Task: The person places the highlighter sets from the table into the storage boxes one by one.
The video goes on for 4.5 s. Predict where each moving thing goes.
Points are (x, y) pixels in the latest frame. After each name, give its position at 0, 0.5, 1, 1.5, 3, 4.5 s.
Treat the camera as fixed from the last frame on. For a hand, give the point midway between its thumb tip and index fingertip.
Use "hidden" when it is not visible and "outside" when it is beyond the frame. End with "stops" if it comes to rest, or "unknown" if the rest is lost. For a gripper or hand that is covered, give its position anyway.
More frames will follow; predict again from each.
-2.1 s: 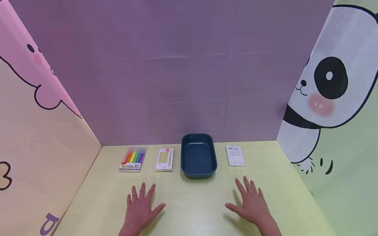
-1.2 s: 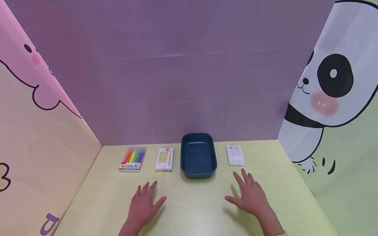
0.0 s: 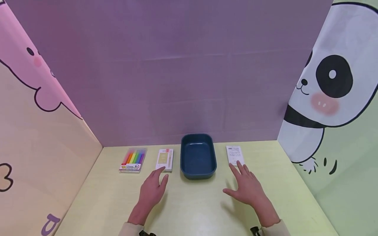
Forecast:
left hand: (162, 170) (166, 162) (170, 156) (171, 153) (177, 147) (178, 146)
right hand: (221, 175) (219, 170) (219, 165) (219, 161) (221, 159) (223, 155)

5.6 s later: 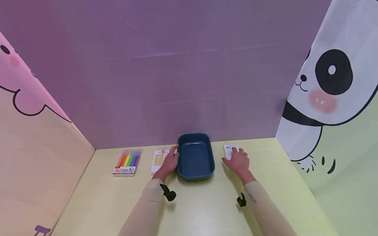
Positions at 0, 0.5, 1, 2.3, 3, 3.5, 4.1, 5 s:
white highlighter box with printed text: (232, 155) (233, 155) (232, 155) (232, 151) (229, 146) (222, 143) (209, 141) (201, 144)
right hand: (223, 153) (224, 153) (226, 154) (226, 153) (222, 148) (216, 145) (205, 143) (196, 145)

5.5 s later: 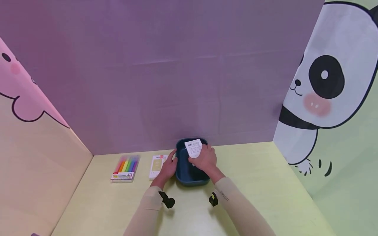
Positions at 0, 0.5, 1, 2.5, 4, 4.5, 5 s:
white highlighter box with printed text: (195, 150) (194, 151) (192, 153) (192, 162) stops
right hand: (191, 151) (190, 152) (188, 153) (191, 150) (201, 150) (203, 152) (203, 153)

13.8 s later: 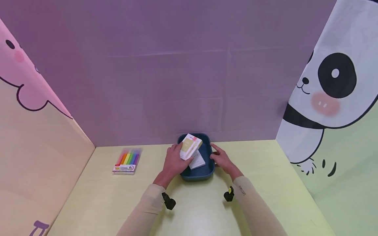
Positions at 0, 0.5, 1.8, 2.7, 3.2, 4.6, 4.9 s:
white highlighter box with yellow panel and red logo: (190, 147) (191, 147) (197, 158) stops
left hand: (183, 149) (184, 149) (182, 148) (166, 150) (162, 151) (150, 156) (147, 156)

